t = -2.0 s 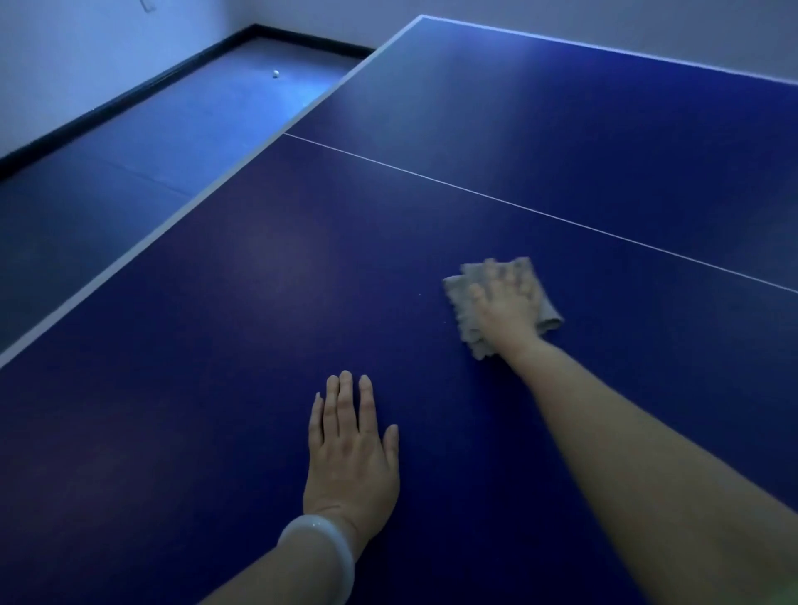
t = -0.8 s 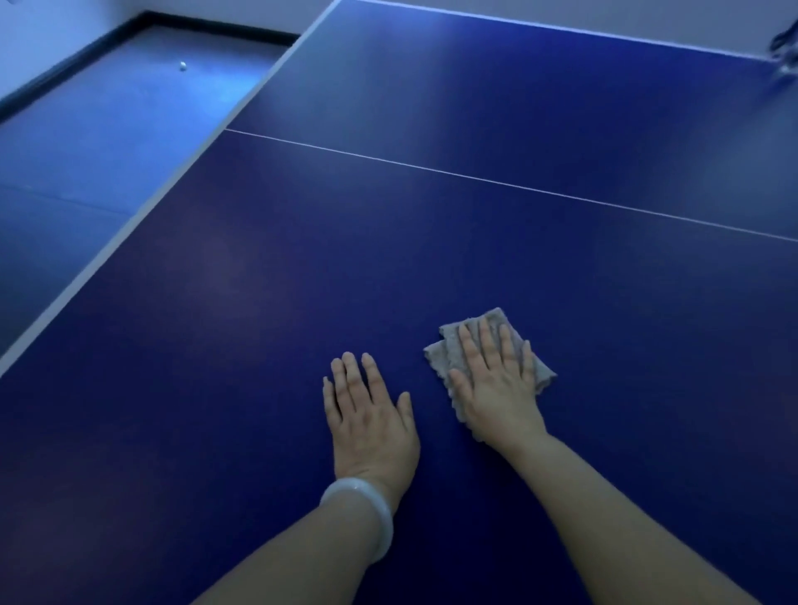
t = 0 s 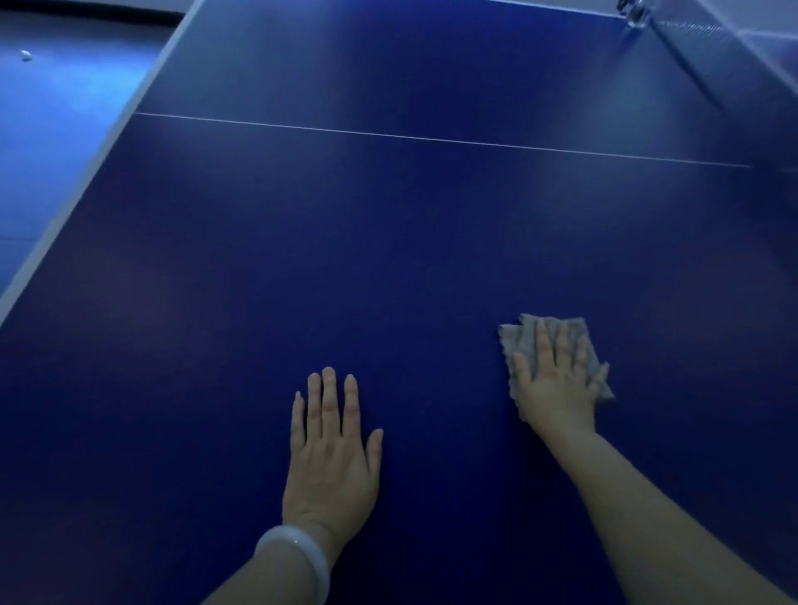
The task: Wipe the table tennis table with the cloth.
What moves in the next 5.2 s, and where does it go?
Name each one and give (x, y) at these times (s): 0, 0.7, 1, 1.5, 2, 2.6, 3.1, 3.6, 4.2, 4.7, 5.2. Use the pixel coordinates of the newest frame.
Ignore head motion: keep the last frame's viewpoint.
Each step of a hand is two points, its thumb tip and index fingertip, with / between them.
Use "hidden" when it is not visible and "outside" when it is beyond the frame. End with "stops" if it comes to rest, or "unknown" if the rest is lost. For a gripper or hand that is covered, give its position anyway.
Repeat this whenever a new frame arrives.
gray cloth: (555, 362) (492, 455) (626, 485) (431, 475) (352, 446) (308, 311) (270, 327) (327, 457) (422, 570) outside outside
left hand: (374, 428)/(343, 386) (372, 431)/(344, 379) (373, 429)/(343, 380) (307, 424)/(301, 378) (195, 394)/(137, 371) (187, 393)/(147, 370) (189, 392)/(143, 369) (197, 396)/(142, 372) (332, 496)/(324, 432) (424, 525)/(358, 444) (491, 558)/(448, 478)
right hand: (523, 352)/(545, 321) (462, 468)/(478, 413) (598, 476)/(631, 438) (398, 499)/(415, 435) (328, 480)/(323, 421) (299, 338)/(281, 296) (251, 349)/(247, 305) (297, 484)/(316, 420) (385, 589)/(408, 519) (603, 585)/outside outside

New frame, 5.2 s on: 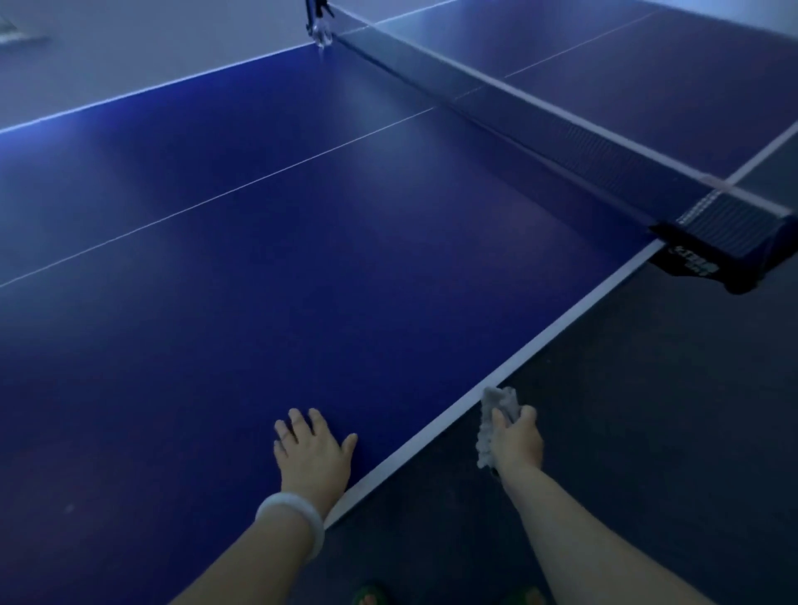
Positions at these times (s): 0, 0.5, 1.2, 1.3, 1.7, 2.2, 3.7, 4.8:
gray cloth: (497, 424) (743, 428) outside outside outside outside (672, 172) (588, 165)
left hand: (352, 430)/(309, 407) (659, 392)/(624, 374) outside outside outside outside/(777, 177) (677, 193)/(662, 205) (671, 197)/(654, 217)
right hand: (501, 409)/(508, 416) (738, 411)/(744, 409) outside outside outside outside (690, 184)/(661, 182) (595, 177)/(569, 169)

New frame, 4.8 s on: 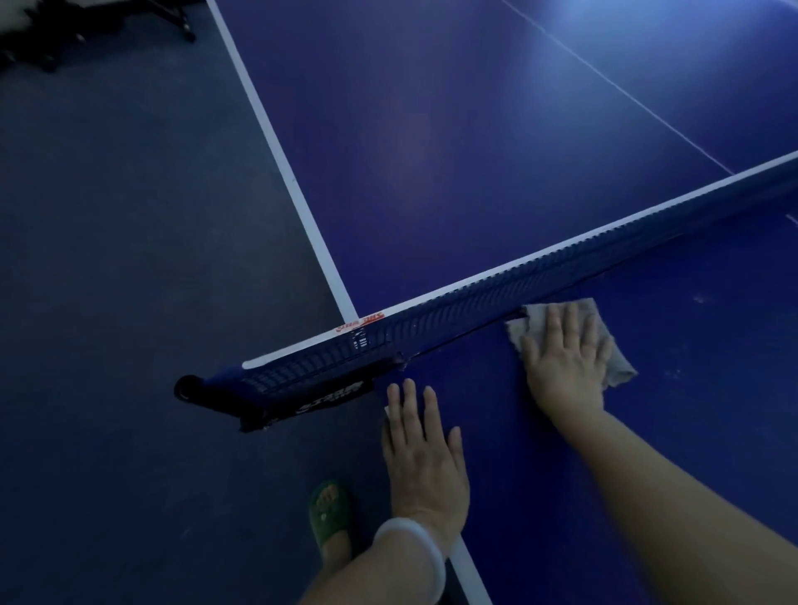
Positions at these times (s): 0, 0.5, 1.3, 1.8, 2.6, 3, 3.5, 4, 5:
gray cloth: (569, 343) (580, 362) (496, 425) (507, 440) (482, 435) (577, 513) (640, 501) (677, 457) (684, 434)
left hand: (452, 428)/(428, 395) (454, 427)/(429, 397) (410, 416)/(396, 403) (403, 418)/(382, 403) (404, 416)/(387, 406) (419, 454)/(388, 417) (488, 424)/(470, 371) (502, 412)/(473, 361) (502, 411)/(473, 364)
right hand: (532, 336)/(558, 307) (544, 350)/(574, 323) (458, 435)/(482, 388) (465, 432)/(501, 393) (433, 429)/(477, 387) (523, 513)/(558, 460) (590, 494)/(622, 447) (636, 432)/(677, 410) (643, 412)/(680, 392)

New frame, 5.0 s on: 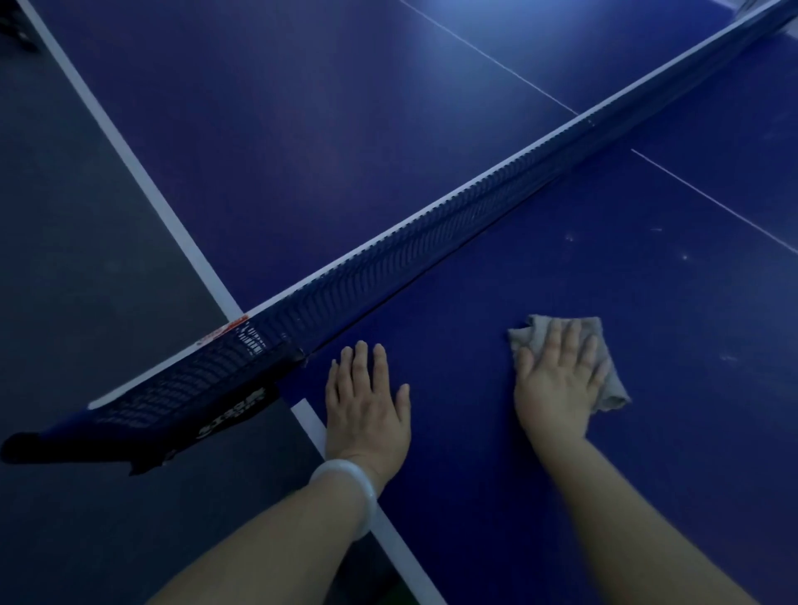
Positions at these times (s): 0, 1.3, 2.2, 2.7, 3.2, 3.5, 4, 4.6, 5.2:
gray cloth: (567, 362) (601, 288) (563, 307) (540, 371) (626, 427) (639, 387) (707, 304) (730, 254) (693, 206)
left hand: (401, 383)/(372, 344) (455, 345)/(442, 312) (455, 344)/(441, 313) (456, 343)/(442, 312) (517, 307)/(515, 270) (551, 266)/(539, 231) (555, 262)/(542, 231) (545, 268)/(524, 251) (543, 272)/(523, 251)
right hand: (531, 351)/(560, 325) (566, 283)/(588, 261) (530, 302)/(563, 278) (500, 367)/(534, 339) (587, 404)/(633, 395) (593, 377)/(630, 355) (667, 287)/(708, 273) (693, 236)/(718, 225) (659, 191)/(686, 183)

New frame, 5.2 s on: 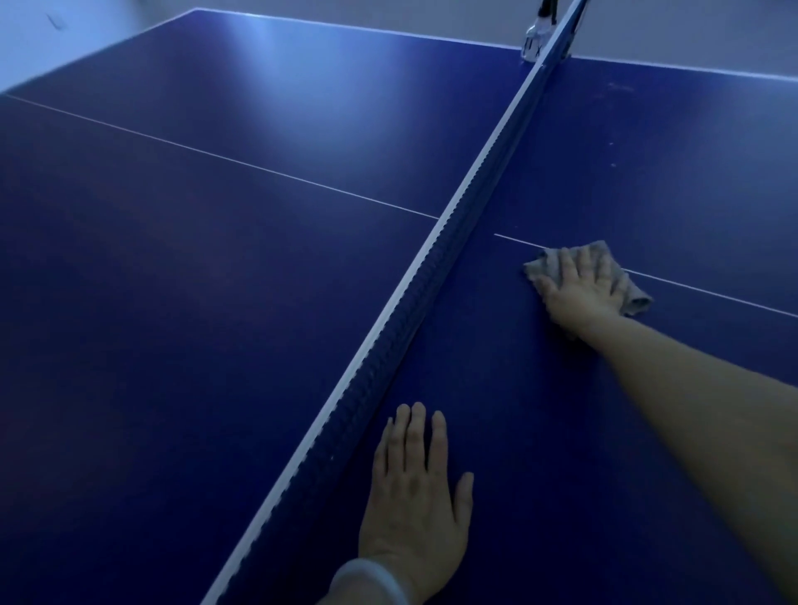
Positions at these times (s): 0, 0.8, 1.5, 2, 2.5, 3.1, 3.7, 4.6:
gray cloth: (586, 279) (650, 370) (643, 600) outside outside outside outside outside
left hand: (461, 480)/(425, 437) (469, 475)/(437, 408) (464, 473)/(432, 414) (459, 474)/(432, 416) outside outside outside outside
right hand: (543, 276)/(566, 253) (597, 357)/(626, 329) outside/(588, 536) outside outside outside outside outside

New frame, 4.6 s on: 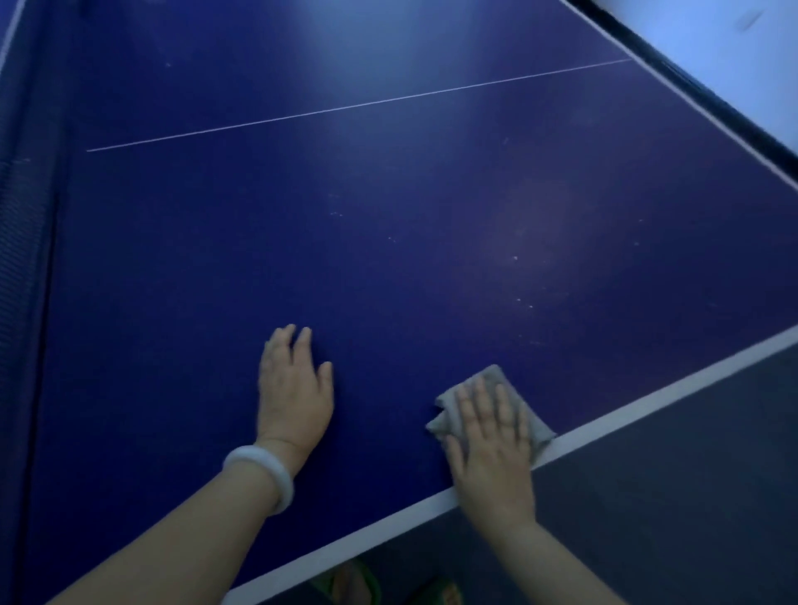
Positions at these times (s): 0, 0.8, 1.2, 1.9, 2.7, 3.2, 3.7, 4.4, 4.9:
gray cloth: (489, 418) (574, 398) (522, 379) (512, 335) (577, 292) (554, 268) (613, 259) (643, 241) (686, 279)
left hand: (323, 360)/(298, 329) (408, 353)/(359, 328) (410, 351)/(360, 326) (411, 349)/(361, 330) (407, 352)/(359, 335) (421, 338)/(380, 315) (498, 298)/(452, 284) stops
right hand: (452, 434)/(467, 388) (545, 425)/(536, 380) (493, 404)/(491, 357) (494, 366)/(479, 328) (547, 301)/(555, 268) (529, 284)/(529, 249) (589, 264)/(590, 240) (615, 235)/(634, 219) (654, 271)/(675, 251)

